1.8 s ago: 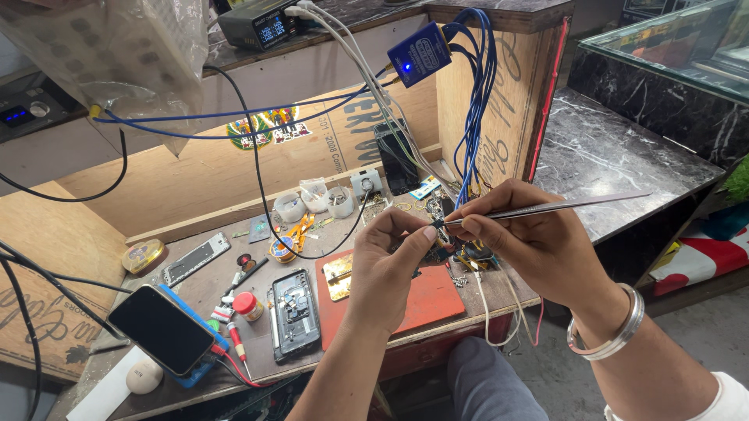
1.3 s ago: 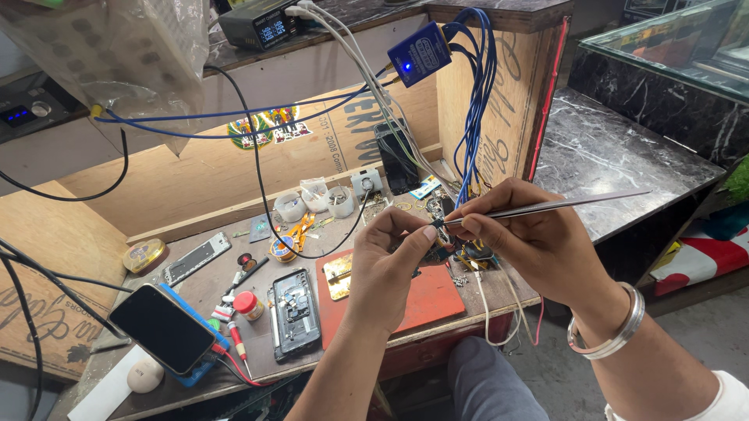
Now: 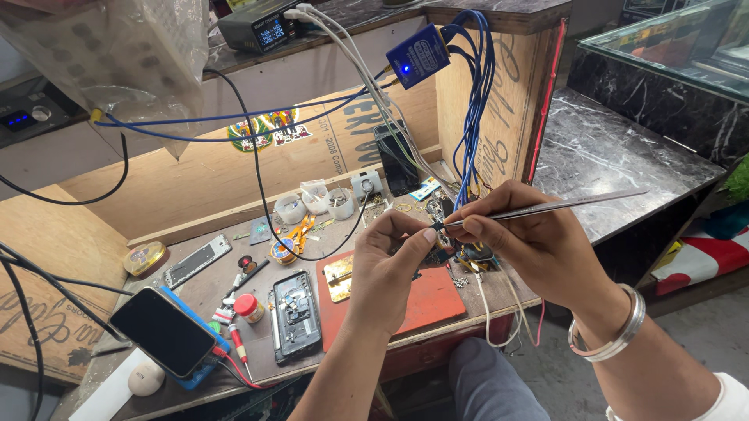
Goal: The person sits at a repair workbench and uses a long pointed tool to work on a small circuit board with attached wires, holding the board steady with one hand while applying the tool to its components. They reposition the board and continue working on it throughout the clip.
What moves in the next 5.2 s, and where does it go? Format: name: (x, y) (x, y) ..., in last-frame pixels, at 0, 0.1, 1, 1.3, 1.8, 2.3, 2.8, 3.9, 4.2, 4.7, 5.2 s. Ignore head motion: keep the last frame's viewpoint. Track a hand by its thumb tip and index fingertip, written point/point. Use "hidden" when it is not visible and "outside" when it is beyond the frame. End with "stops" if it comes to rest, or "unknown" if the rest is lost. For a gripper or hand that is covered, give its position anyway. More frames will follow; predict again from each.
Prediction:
long metal tweezers: (544, 207) (545, 207) (544, 209) (543, 209) (543, 208) (541, 210) (541, 210) (564, 281) (539, 285) (519, 296) (520, 290)
left hand: (429, 233)/(426, 232) (430, 234)/(427, 233) (428, 233)/(427, 233) (429, 233)/(426, 233) (428, 234)/(425, 232) (429, 234)/(425, 234) (428, 235)/(424, 234) (432, 241)/(431, 236) (437, 245)/(434, 241) (439, 257)/(433, 251) (427, 255)/(424, 253)
right hand: (477, 225)/(468, 217) (477, 225)/(468, 216) (475, 228)/(468, 217) (472, 227)/(467, 215) (473, 226)/(466, 217) (474, 228)/(467, 217) (474, 227)/(467, 218) (517, 261)/(520, 251) (504, 259)/(506, 250) (482, 268)/(484, 260) (489, 263)/(491, 255)

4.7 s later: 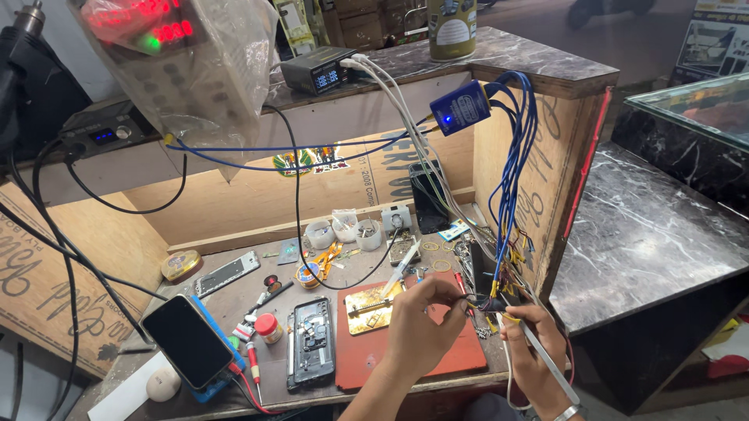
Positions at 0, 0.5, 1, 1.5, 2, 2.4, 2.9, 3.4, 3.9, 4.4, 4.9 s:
long metal tweezers: (545, 357) (547, 351) (555, 363) (545, 364) (553, 371) stops
small dark circuit board: (474, 299) (461, 301) (477, 316) (479, 315) (488, 313) (486, 312) (480, 312) (476, 315) stops
left hand: (463, 304)/(458, 298) (451, 301)/(448, 299) (461, 308)/(462, 306) (472, 321)/(462, 306) (479, 315)/(455, 292) (476, 313)/(447, 295) (471, 312)/(443, 297) (469, 313)/(443, 300) (478, 316)/(450, 298) stops
right hand: (508, 321)/(510, 312) (516, 317)/(518, 309) (530, 322)/(518, 311) (486, 334)/(508, 327) (489, 340)/(515, 330) (490, 339)/(513, 332) (486, 337)/(508, 332) stops

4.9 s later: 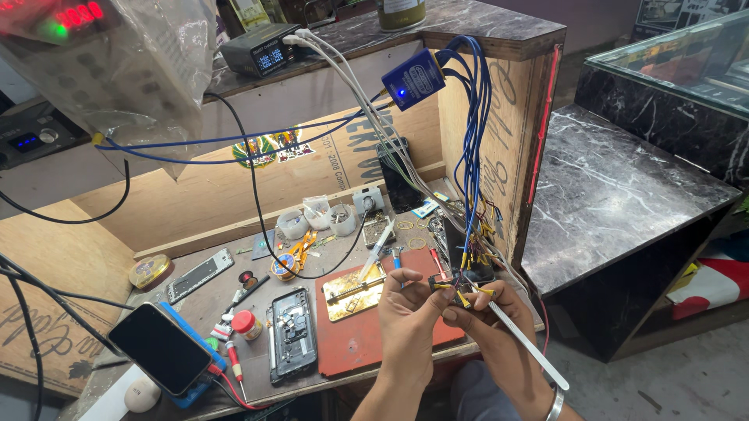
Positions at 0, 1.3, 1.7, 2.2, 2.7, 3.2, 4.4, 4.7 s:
long metal tweezers: (521, 334) (519, 336) (519, 334) (515, 331) (520, 329) (495, 311) (501, 317) (503, 322)
small dark circuit board: (447, 292) (444, 291) (444, 291) (441, 290) (436, 285) (432, 284) stops
blue power cable with yellow connector leads: (462, 271) (460, 270) (461, 269) (458, 266) (452, 264) (451, 263) (442, 263) (443, 262)
left hand: (446, 288)/(421, 274) (442, 289)/(414, 284) (444, 292)/(416, 283) (443, 291)/(416, 281) (434, 284)/(407, 281) (434, 285)/(406, 281) (423, 285)/(396, 288) (423, 284)/(399, 289)
right hand: (457, 312)/(479, 305) (453, 313)/(478, 308) (457, 312)/(479, 307) (455, 312)/(475, 304) (486, 282)/(476, 287) (461, 283)/(456, 286) (469, 281)/(464, 285) (455, 295)/(467, 288)

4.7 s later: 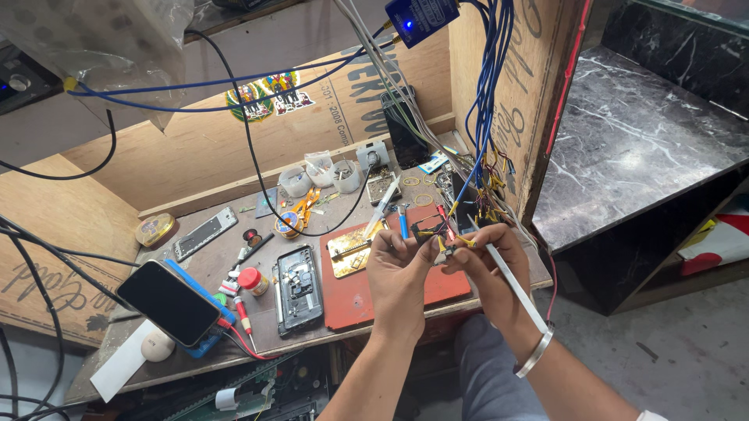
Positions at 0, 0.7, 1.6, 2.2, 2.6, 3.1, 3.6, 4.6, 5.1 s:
right hand: (463, 252)/(475, 245) (452, 262)/(471, 254) (453, 260)/(474, 252) (454, 261)/(475, 253) (455, 261)/(476, 253) (453, 265)/(473, 253) (454, 261)/(479, 255) (463, 249)/(486, 246) (463, 249)/(491, 249)

